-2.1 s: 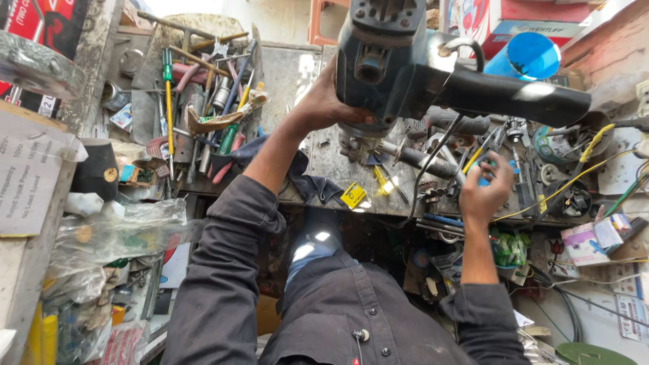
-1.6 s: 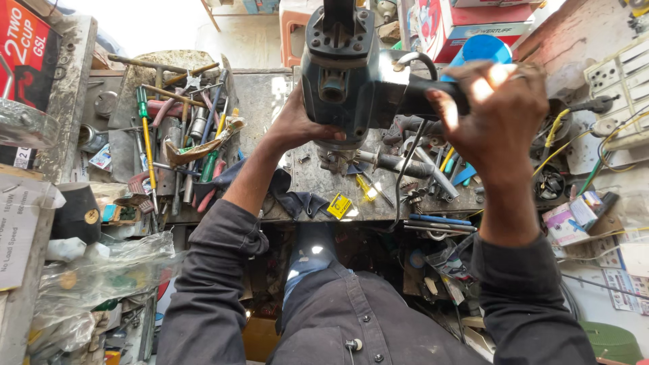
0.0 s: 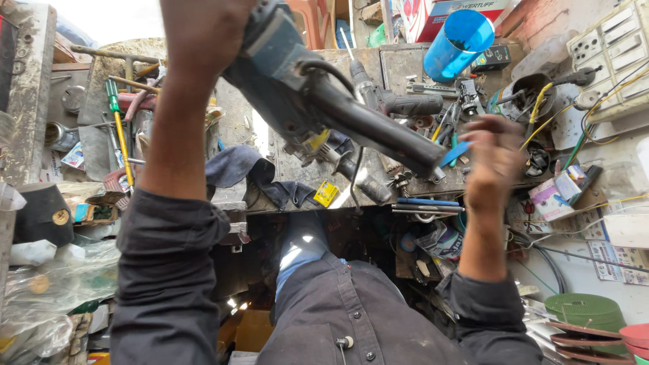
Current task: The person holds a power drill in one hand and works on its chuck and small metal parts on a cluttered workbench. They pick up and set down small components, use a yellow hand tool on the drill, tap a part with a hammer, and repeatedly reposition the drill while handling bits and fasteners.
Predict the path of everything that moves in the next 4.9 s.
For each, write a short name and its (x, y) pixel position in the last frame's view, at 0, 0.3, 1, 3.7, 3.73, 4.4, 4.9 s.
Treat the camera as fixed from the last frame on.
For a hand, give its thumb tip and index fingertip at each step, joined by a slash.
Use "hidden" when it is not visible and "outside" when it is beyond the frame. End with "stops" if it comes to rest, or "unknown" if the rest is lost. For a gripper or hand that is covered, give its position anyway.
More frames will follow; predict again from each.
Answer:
large blue-grey power drill: hidden (255, 84) (260, 85) (294, 65) (294, 64) (284, 64) (255, 65)
black cloth piece: hidden hidden (347, 90) (215, 108) stops
motor armature: hidden hidden hidden (186, 114) (186, 114) (171, 111) (171, 111)
right hand: (476, 134)/(476, 125) (342, 148)/(339, 126) (354, 92)/(360, 89) (212, 159)/(215, 146) (196, 151)/(200, 135) (181, 162)/(172, 142) (391, 214)/(386, 201)

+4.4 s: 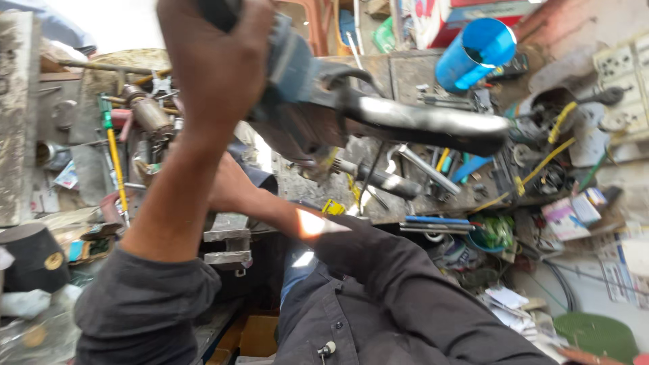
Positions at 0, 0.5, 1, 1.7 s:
large blue-grey power drill: (294, 101) (259, 89) (258, 89) (274, 98)
left hand: (256, 5)/(247, 11) (207, 18)/(201, 10) (202, 26)/(208, 24) (202, 27)/(223, 35)
right hand: (180, 188)/(170, 166) (401, 236)/(395, 221) (486, 205)/(490, 199) (529, 188)/(539, 185)

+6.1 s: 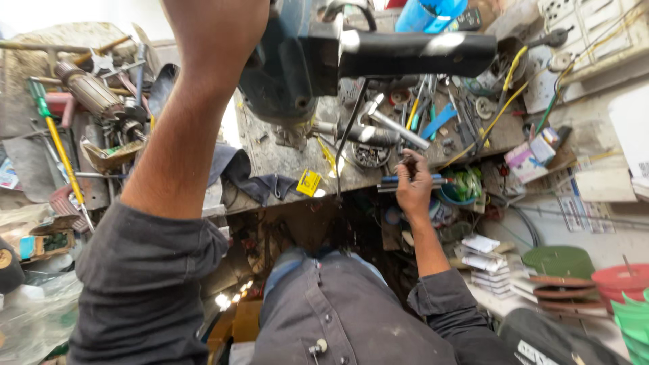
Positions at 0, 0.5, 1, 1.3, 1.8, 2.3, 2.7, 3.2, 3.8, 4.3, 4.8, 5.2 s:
large blue-grey power drill: hidden hidden (286, 52) (303, 49) (326, 73) (331, 76) (327, 65) (336, 74) (340, 69) (360, 77) (355, 67) (341, 64)
small metal screws: (407, 159) (407, 198) (378, 195) (375, 188) (378, 159) (345, 144) (346, 150) (349, 136) (357, 133) (374, 107) (350, 98) (351, 95)
right hand: (400, 165)/(404, 153) (406, 203)/(416, 191) (380, 193)/(387, 179) (375, 190)/(381, 172) (379, 166)/(388, 146) (338, 152)/(349, 137) (340, 160)/(353, 147) (349, 145)/(359, 132) (360, 141)/(371, 126) (372, 116)/(387, 104) (349, 107)/(357, 96) (348, 101)/(357, 99)

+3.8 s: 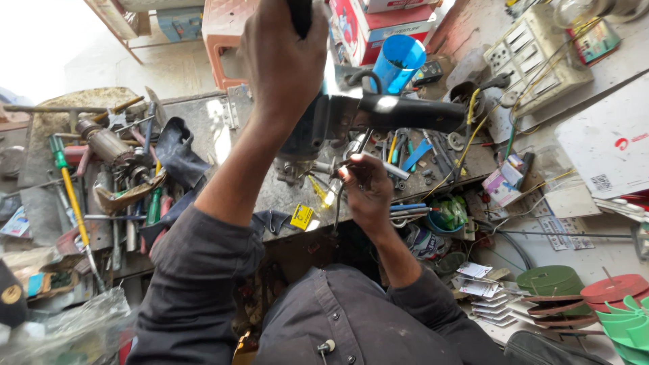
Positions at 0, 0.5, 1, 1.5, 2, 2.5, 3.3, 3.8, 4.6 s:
large blue-grey power drill: (319, 112) (336, 117) (332, 110) (321, 109) (320, 101) (318, 102) (314, 104) (308, 104) (308, 106)
yellow screwdriver: (319, 191) (319, 191) (319, 191) (319, 191) (319, 191) (319, 191) (319, 191) (319, 189) (372, 106)
small metal screws: (342, 166) (353, 142) (331, 136) (331, 133) (330, 122) (330, 124) hidden hidden hidden
left hand: (319, 7)/(298, 5) (338, 9)/(315, 1) (349, 9)/(331, 6) (364, 18)/(342, 22) (352, 7)/(336, 12) unknown
right hand: (344, 173)/(353, 159) (352, 150)/(363, 139) (331, 144)/(336, 133) (330, 138)/(337, 135) (331, 125)/(332, 119) (326, 128)/(329, 122) (327, 195)/(326, 185) (324, 198)/(329, 203) (400, 92)/(406, 77)

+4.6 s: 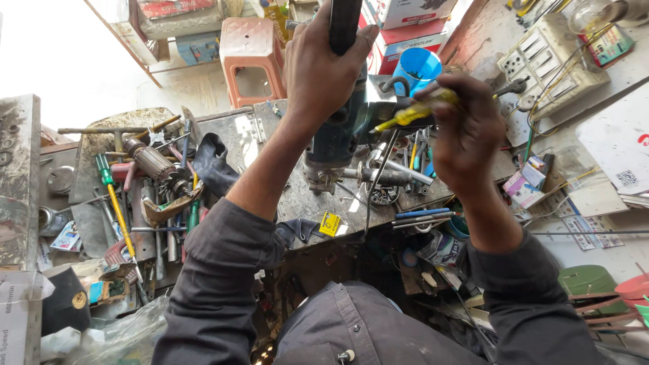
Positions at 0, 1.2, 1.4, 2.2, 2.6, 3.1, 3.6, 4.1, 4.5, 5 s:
yellow screwdriver: (411, 114) (374, 111) (373, 107) (371, 103) (370, 105) (373, 104) (376, 100) (367, 111) (368, 116) (380, 120)
left hand: (374, 31)/(346, 23) (370, 34)/(345, 32) (371, 31)/(343, 32) (365, 29)/(342, 39) stops
right hand: (437, 100)/(442, 86) (370, 105)/(371, 81) (379, 100)/(370, 84) (386, 98)/(368, 80) (368, 104)/(362, 77) (381, 98)/(372, 75) (379, 97)/(373, 73) (371, 104)/(368, 83) (370, 109)/(372, 88) (375, 125)/(375, 96)

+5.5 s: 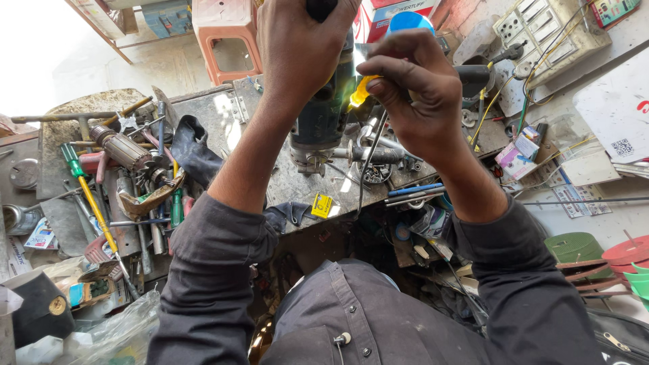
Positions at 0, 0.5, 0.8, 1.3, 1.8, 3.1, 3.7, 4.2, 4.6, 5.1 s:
right hand: (365, 79)/(360, 65) (363, 89)/(363, 62) (352, 90)/(353, 64) (362, 92)/(361, 70) (382, 95)/(369, 73) (365, 82)/(362, 58) (358, 84)/(351, 61) (360, 78)/(355, 60) (357, 90)/(353, 63) (349, 88)/(350, 58)

